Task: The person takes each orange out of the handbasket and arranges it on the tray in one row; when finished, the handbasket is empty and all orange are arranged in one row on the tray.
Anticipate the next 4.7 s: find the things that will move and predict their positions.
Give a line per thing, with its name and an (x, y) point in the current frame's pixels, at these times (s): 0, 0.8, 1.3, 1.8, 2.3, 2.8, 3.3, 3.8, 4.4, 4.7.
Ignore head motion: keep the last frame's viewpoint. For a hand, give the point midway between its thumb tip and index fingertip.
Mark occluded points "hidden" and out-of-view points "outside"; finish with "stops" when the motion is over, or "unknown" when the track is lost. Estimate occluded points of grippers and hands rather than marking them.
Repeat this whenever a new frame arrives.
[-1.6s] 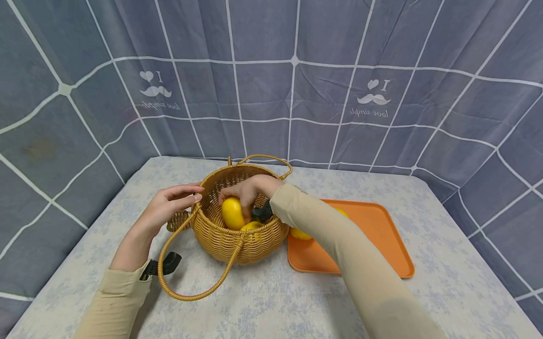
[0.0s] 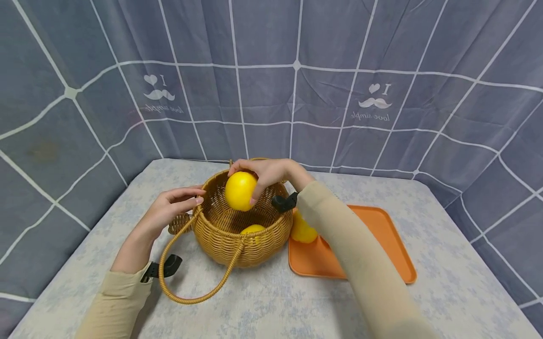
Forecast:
yellow orange: (242, 190) (303, 179) (346, 194) (374, 212) (376, 231) (371, 235) (367, 231) stops
right hand: (236, 189) (299, 179) (343, 194) (372, 210) (374, 229) (369, 232) (368, 225) stops

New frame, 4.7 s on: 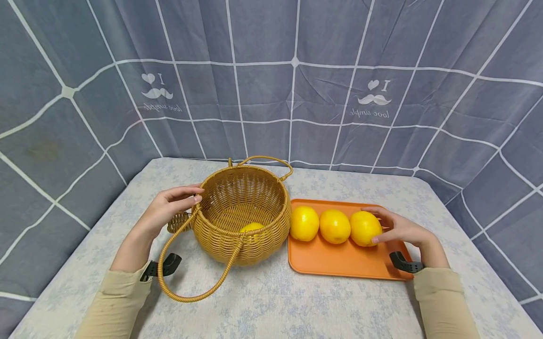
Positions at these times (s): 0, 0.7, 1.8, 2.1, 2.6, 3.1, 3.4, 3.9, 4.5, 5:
right hand: (364, 225) (365, 224) (357, 187) (330, 171) (271, 164) (235, 183) (230, 197) (230, 216) (242, 220) (235, 220)

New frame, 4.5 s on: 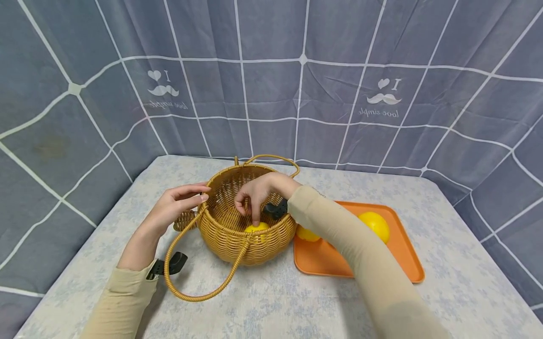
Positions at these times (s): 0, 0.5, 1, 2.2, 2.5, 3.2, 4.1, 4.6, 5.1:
yellow orange: (257, 231) (253, 230) (249, 230) (241, 234) (241, 234) stops
right hand: (248, 220) (241, 220) (237, 217) (240, 226) (238, 224) (239, 227) (237, 227) (236, 226) (241, 228)

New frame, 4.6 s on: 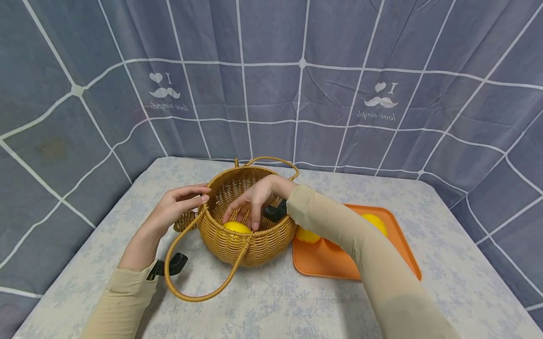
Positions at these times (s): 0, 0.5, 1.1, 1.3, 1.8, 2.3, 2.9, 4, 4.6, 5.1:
yellow orange: (236, 232) (238, 230) (239, 228) (241, 227) (241, 227) (240, 228) (241, 227) (237, 215) (279, 176) (357, 178)
right hand: (236, 226) (240, 228) (235, 227) (237, 228) (235, 224) (231, 224) (233, 226) (228, 210) (278, 167) (358, 172)

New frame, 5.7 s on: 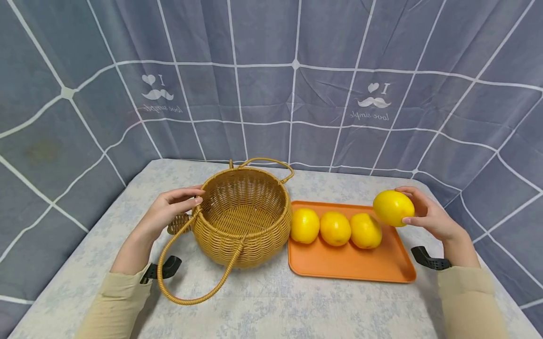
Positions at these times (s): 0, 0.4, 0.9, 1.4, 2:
yellow orange: (394, 208) (398, 226) (395, 231) stops
right hand: (396, 206) (399, 224) (393, 231) stops

